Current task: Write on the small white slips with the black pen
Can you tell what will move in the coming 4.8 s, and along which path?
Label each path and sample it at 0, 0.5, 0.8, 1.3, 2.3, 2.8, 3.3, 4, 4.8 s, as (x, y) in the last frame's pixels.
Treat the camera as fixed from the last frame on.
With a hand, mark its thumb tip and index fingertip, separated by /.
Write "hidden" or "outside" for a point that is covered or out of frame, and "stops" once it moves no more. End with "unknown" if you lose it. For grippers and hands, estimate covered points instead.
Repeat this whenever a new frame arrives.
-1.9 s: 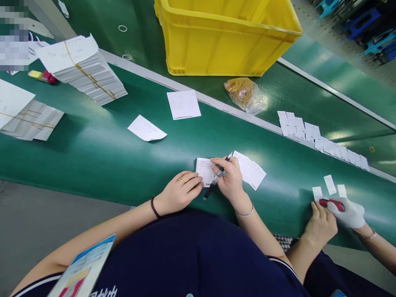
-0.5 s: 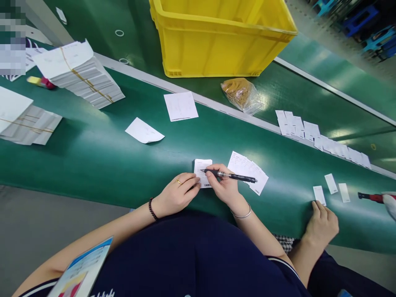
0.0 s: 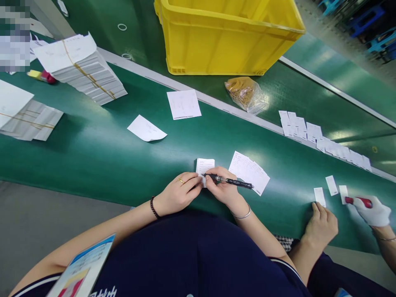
black pen: (228, 180) (227, 180) (227, 181) (222, 178) (288, 192) (241, 179) (229, 180) (228, 181) (223, 178)
small white slip: (206, 172) (206, 172) (206, 172) (206, 172) (266, 186) stops
right hand: (208, 175)/(205, 177) (207, 176)/(205, 177) (208, 175)/(205, 178) (217, 164)/(211, 159) (280, 180)/(288, 180) (223, 174)/(218, 169) (209, 175)/(206, 177) (208, 175)/(205, 177) (219, 165)/(213, 159)

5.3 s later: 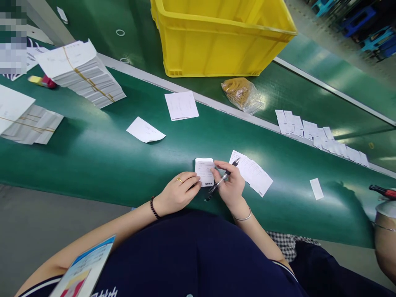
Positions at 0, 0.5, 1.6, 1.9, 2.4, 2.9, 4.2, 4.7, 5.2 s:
black pen: (222, 180) (295, 191) (266, 187) (232, 176) (226, 178) (224, 179) (227, 174) (249, 174) (232, 176)
small white slip: (205, 172) (272, 185) (268, 189) stops
small white slip: hidden (204, 172) (204, 172) (204, 172) (204, 172) (204, 172) (208, 175) (231, 177) (228, 172)
right hand: (213, 169)/(217, 165) (285, 178)/(298, 182) (254, 173)/(243, 167) (209, 172)/(207, 168) (206, 174)/(204, 177) (205, 174)/(203, 176) (219, 165)/(227, 162) (243, 166)/(248, 161) (209, 173)/(207, 170)

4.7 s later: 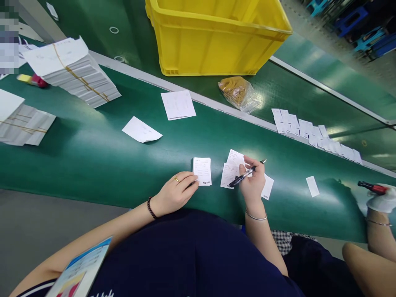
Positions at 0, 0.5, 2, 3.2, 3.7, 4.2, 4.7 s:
black pen: (247, 173) (230, 175) (222, 178) (248, 178) (241, 176) (224, 178) (223, 178)
small white slip: (202, 172) (202, 172) (202, 172) (234, 178) hidden hidden hidden
right hand: (241, 165)/(246, 160) (207, 172)/(205, 169) (202, 174)/(199, 175) (242, 167)/(247, 166) (221, 170)/(215, 166) (203, 173)/(200, 175) (202, 173)/(198, 175)

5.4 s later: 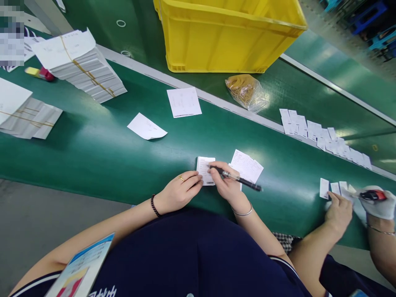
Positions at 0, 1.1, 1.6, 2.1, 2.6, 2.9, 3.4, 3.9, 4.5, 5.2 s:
black pen: (235, 177) (254, 184) (243, 176) (228, 179) (227, 179) (228, 179) (224, 177) (222, 178) (265, 184) (256, 178)
small white slip: (207, 171) (241, 182) (241, 184) (241, 186) (241, 186) (241, 186) hidden hidden hidden hidden
small white slip: hidden (207, 171) (207, 171) (207, 171) (207, 171) (207, 171) (207, 171) (206, 172) (247, 178) hidden
right hand: (213, 168)/(208, 164) (250, 172)/(256, 171) (223, 170)/(217, 167) (208, 173)/(204, 174) (207, 173)/(204, 174) (207, 173)/(204, 174) (220, 163)/(215, 157) (219, 165)/(216, 160) (253, 165)/(264, 165) (236, 168)/(227, 164)

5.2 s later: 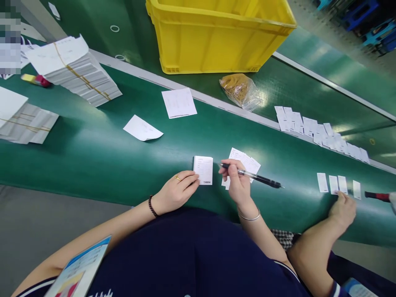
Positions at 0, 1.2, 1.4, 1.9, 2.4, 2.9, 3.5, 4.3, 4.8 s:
black pen: (251, 175) (224, 177) (224, 177) (235, 175) (220, 173) (265, 180) (263, 183) (223, 176) (222, 177)
small white slip: (204, 171) (204, 171) (204, 171) (204, 171) (204, 171) (249, 180) (247, 182) (244, 186) hidden
right hand: (231, 166)/(223, 163) (205, 171)/(201, 174) (205, 171)/(202, 174) (214, 166)/(211, 162) (214, 165)/(215, 163) (257, 167)/(265, 167) (248, 171)/(240, 164) (203, 172)/(202, 173) (220, 169)/(219, 170)

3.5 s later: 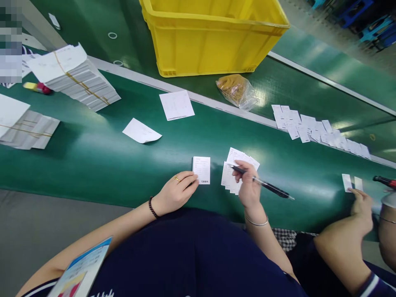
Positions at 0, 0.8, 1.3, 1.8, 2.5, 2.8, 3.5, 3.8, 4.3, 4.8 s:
black pen: (260, 181) (221, 175) (221, 176) (226, 174) (220, 174) (288, 165) (231, 171) (225, 176) (221, 176) (221, 177)
small white slip: (202, 171) (202, 171) (202, 171) (202, 171) (202, 171) (274, 165) (276, 170) stops
right hand: (245, 170)/(237, 163) (201, 173)/(200, 173) (218, 169)/(217, 169) (211, 166)/(208, 160) (212, 162)/(219, 162) (283, 156)/(290, 158) (210, 168)/(208, 164) (204, 171)/(201, 171) (202, 171)/(199, 173) (201, 172)/(198, 173)

